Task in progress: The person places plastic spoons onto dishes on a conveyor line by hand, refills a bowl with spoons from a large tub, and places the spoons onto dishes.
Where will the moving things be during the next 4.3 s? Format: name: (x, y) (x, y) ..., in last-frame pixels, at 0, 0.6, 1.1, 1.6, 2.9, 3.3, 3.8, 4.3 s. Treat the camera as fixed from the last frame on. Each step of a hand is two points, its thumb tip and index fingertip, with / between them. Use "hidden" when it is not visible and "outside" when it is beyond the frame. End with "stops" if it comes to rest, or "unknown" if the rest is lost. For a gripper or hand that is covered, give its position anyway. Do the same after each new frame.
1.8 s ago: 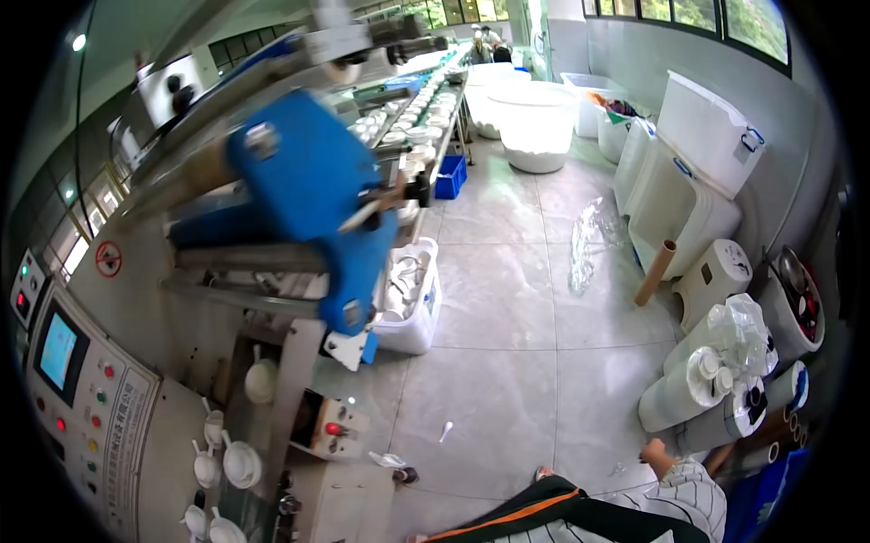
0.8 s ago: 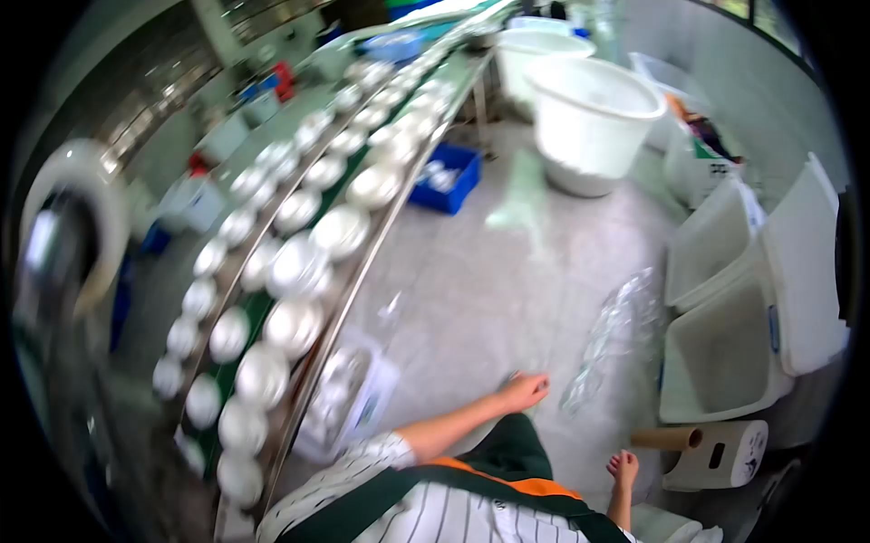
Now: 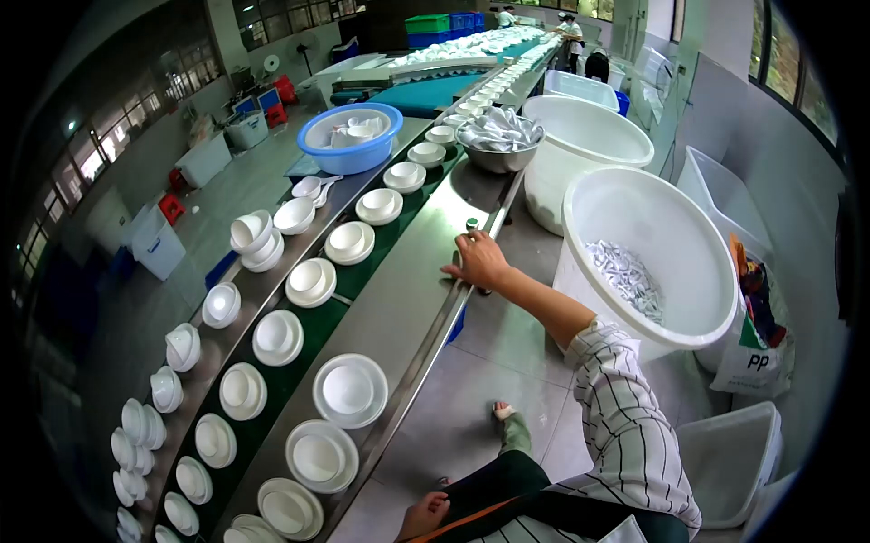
metal bowl of spoons: (500, 140) (515, 120) (514, 154) (459, 363) hidden hidden hidden hidden
left hand: (449, 503)/(447, 497) (485, 153)/(483, 163) (494, 176)/(497, 180) (453, 416)/(428, 402) unknown
right hand: (447, 272)/(463, 246) (513, 134)/(508, 115) (507, 166)/(498, 153) (475, 346)/(452, 345) unknown

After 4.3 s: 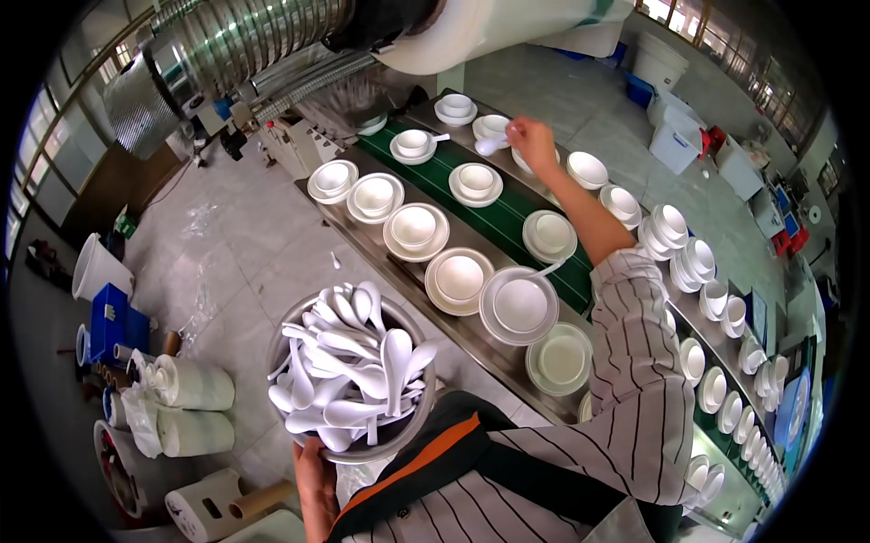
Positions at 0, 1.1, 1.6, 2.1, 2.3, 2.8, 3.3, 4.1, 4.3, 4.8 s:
metal bowl of spoons: (353, 375) (366, 378) (362, 375) (360, 380) (363, 379) (367, 384) (370, 408) (400, 430) (402, 436) (395, 435)
white spoon: (492, 144) (416, 167) stops
white spoon: hidden (375, 299) (486, 159) (456, 209) (470, 212) stops
white spoon: hidden hidden hidden hidden hidden (438, 208) (536, 234) (526, 226) stops
white spoon: hidden hidden hidden hidden hidden hidden hidden (451, 430) (440, 463) (599, 255)
left hand: (319, 440)/(311, 417) (315, 439)/(313, 414) (319, 438)/(314, 418) (319, 440)/(315, 423) (317, 438)/(316, 422) (315, 437)/(315, 419) (334, 471)/(330, 453) (365, 493)/(359, 474) (356, 491)/(353, 469) (359, 495)/(357, 474)
right hand: (508, 131)/(507, 128) (377, 318)/(385, 300) (496, 170)/(497, 166) (462, 189)/(461, 183) (390, 265)/(383, 246) (469, 201)/(465, 197) (561, 225)/(559, 222) (468, 462)/(460, 462) (459, 476)/(450, 472) (608, 229)/(609, 230)

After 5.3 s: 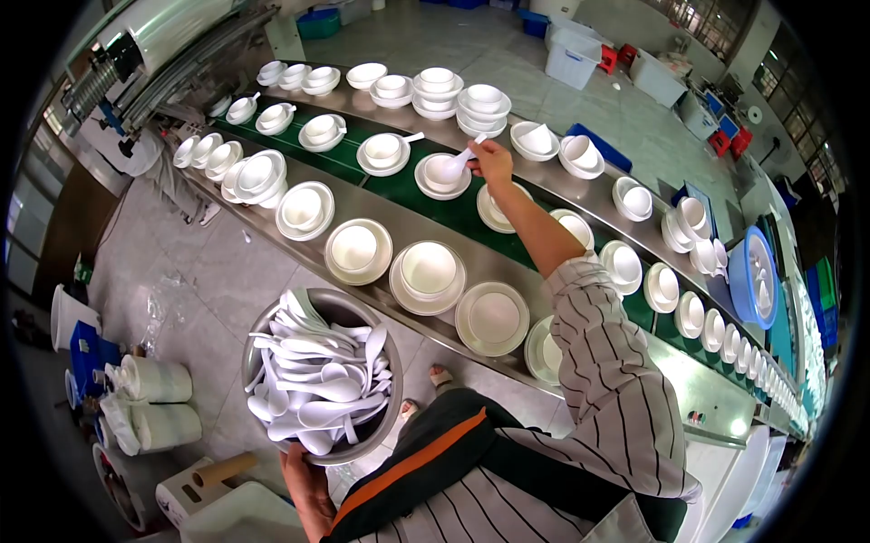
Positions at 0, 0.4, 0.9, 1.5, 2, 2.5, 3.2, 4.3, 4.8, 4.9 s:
metal bowl of spoons: (322, 376) (319, 380) (450, 376) (671, 405) stops
white spoon: (457, 163) (482, 164) (482, 164) (482, 164) (482, 164) (482, 164) (482, 164) hidden hidden hidden
white spoon: hidden (517, 172) (565, 211) (565, 211) (565, 211) (565, 211) (565, 211) hidden hidden hidden
white spoon: hidden hidden hidden hidden (714, 375) (636, 216) (688, 266) (688, 266) hidden hidden
white spoon: hidden hidden hidden (746, 391) (753, 398) (717, 271) (669, 236) stops
white spoon: hidden hidden hidden hidden hidden hidden hidden (656, 221) (601, 209) (582, 204)
white spoon: hidden hidden hidden hidden hidden hidden (673, 370) (663, 274) stops
white spoon: hidden hidden hidden hidden hidden hidden hidden hidden (705, 274) (684, 277)
left hand: (303, 446)/(294, 423) (293, 451)/(287, 428) (374, 453)/(365, 411) (655, 419)/(653, 407) (678, 374)/(674, 368) (625, 205)/(623, 201) (682, 381)/(686, 367) (635, 214)/(633, 212) (582, 206)/(580, 199) (568, 203)/(560, 195)
right hand: (472, 142)/(473, 149) (533, 163)/(532, 163) (673, 263)/(663, 237) (721, 388)/(728, 371) (727, 383)/(728, 377) (706, 256)/(708, 248) (685, 373)/(685, 363) (694, 349)/(697, 343) (712, 267)/(713, 265) (691, 271)/(693, 267)

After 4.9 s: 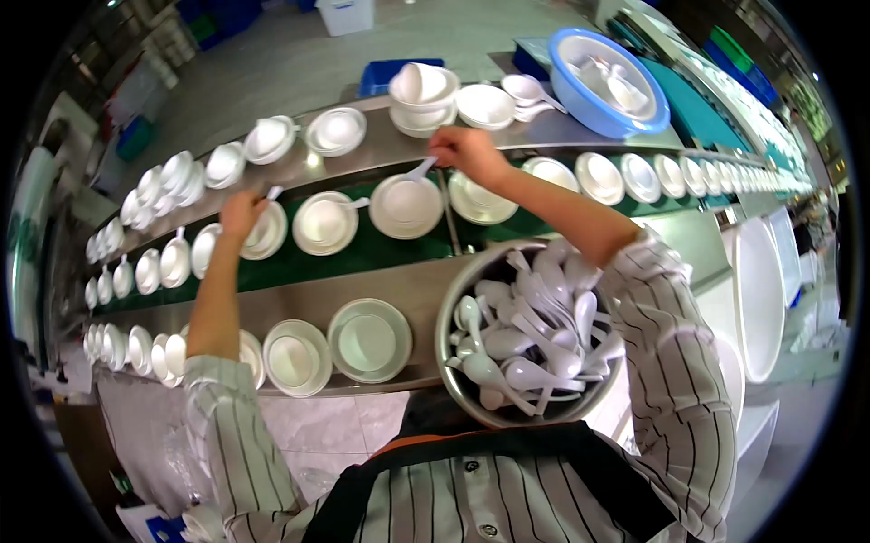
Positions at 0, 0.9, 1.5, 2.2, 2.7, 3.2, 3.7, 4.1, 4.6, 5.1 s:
white spoon: (269, 198) (298, 230) (298, 230) hidden hidden hidden hidden hidden hidden hidden
white spoon: (419, 171) (422, 203) (422, 203) hidden hidden hidden hidden hidden hidden hidden
white spoon: hidden (542, 158) (406, 206) (406, 206) (406, 206) (406, 206) (406, 206) hidden hidden hidden
white spoon: hidden (557, 346) (299, 201) (333, 227) (333, 227) (333, 227) hidden hidden hidden hidden
white spoon: hidden hidden (552, 268) (432, 180) (437, 194) (437, 194) hidden hidden hidden hidden
white spoon: hidden hidden hidden hidden (570, 278) (503, 291) (352, 164) (333, 190) (315, 210) (315, 210)
white spoon: hidden hidden hidden hidden (630, 276) (595, 193) (428, 212) stops
white spoon: hidden hidden hidden hidden hidden hidden hidden (572, 286) (454, 175) (440, 200)
left hand: (269, 203)/(261, 201) (531, 339)/(533, 325) (301, 162)/(297, 155) (301, 189)/(308, 182) (518, 317)/(532, 302) (472, 312)/(475, 299) (348, 166)/(350, 155) (319, 193)/(320, 188) (441, 238)/(445, 219) (542, 303)/(548, 294)
right hand: (435, 154)/(436, 146) (524, 133)/(534, 132) (561, 255)/(568, 242) (435, 162)/(432, 160) (595, 286)/(594, 264) (540, 177)/(540, 174) (505, 182)/(504, 164) (591, 280)/(592, 267) (455, 166)/(455, 152) (609, 285)/(611, 274)

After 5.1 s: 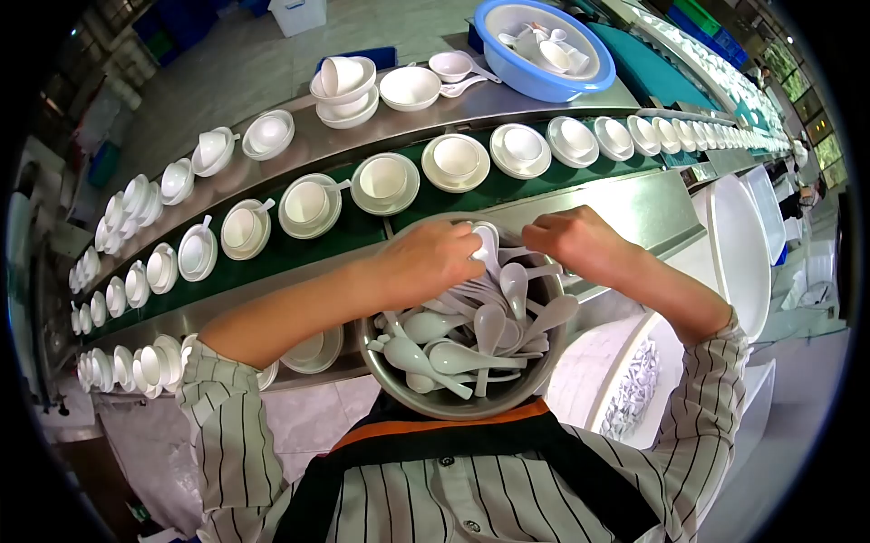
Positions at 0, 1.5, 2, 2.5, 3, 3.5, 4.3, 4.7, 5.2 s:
white spoon: (484, 244) (259, 199) (259, 199) hidden hidden hidden hidden hidden hidden
white spoon: (517, 252) (151, 262) (151, 262) (151, 262) (151, 262) (151, 262) hidden hidden hidden
white spoon: hidden (447, 271) (466, 254) (301, 200) (259, 225) (231, 225) (231, 225) hidden hidden
white spoon: hidden (472, 247) (435, 126) (396, 165) (396, 165) (396, 165) (396, 165) hidden hidden
white spoon: hidden hidden hidden (467, 250) (453, 255) (358, 176) hidden hidden hidden
white spoon: hidden hidden hidden hidden hidden hidden (380, 151) (341, 178) (341, 178)
white spoon: hidden hidden hidden hidden hidden hidden (454, 121) (348, 189) (348, 189)
left hand: (457, 279)/(463, 270) (439, 280)/(439, 263) (416, 254)/(416, 242) (316, 176)/(317, 171) (276, 198)/(275, 188) (416, 273)/(429, 248) (349, 155)/(355, 150) (325, 176)/(324, 171) (437, 297)/(440, 287)
right hand: (538, 253)/(538, 241) (485, 277)/(507, 260) (454, 131)/(452, 124) (467, 238)/(489, 229) (466, 260)/(475, 242) (361, 168)/(368, 155) (478, 122)/(473, 115) (460, 194)/(463, 184) (487, 256)/(491, 245)

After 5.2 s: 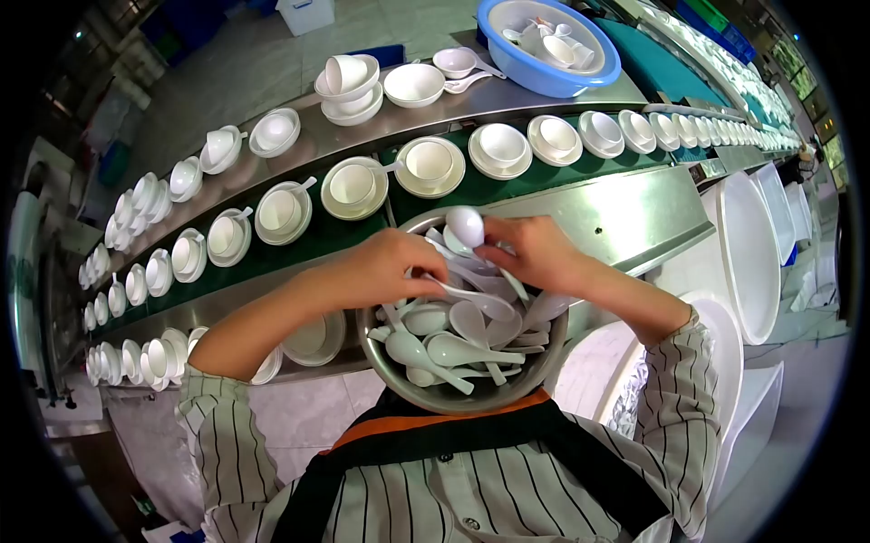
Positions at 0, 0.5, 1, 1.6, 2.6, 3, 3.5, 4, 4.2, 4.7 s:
white spoon: (473, 299) (361, 135) (370, 170) (370, 170) hidden hidden hidden hidden hidden hidden
white spoon: (469, 231) (472, 114) (442, 156) (442, 156) (442, 156) hidden hidden hidden hidden hidden
white spoon: hidden hidden (447, 232) (415, 110) (355, 179) (355, 179) (355, 179) hidden hidden hidden
white spoon: hidden hidden (478, 233) (512, 116) (430, 155) (430, 155) (430, 155) (430, 155) (430, 155) hidden
white spoon: hidden hidden hidden hidden (479, 218) (448, 147) (454, 126) (434, 140) (434, 140) hidden
white spoon: hidden hidden hidden hidden (449, 246) (451, 221) (441, 220) (424, 184) (418, 160) (409, 147)
left hand: (434, 288)/(437, 278) (360, 123)/(358, 120) (426, 239)/(432, 219) (378, 108)/(374, 103) (428, 250)/(430, 240) (434, 207)/(427, 207) (412, 193)/(411, 194) (370, 168)/(378, 166) (367, 139)/(373, 136) (420, 114)/(418, 109)
right hand: (486, 247)/(490, 237) (488, 113)/(485, 106) (474, 218)/(471, 201) (505, 121)/(504, 117) (498, 237)/(476, 185) (451, 137)/(444, 130) (483, 106)/(482, 99) (471, 167)/(470, 154) (474, 241)/(464, 230) (482, 256)/(459, 244)

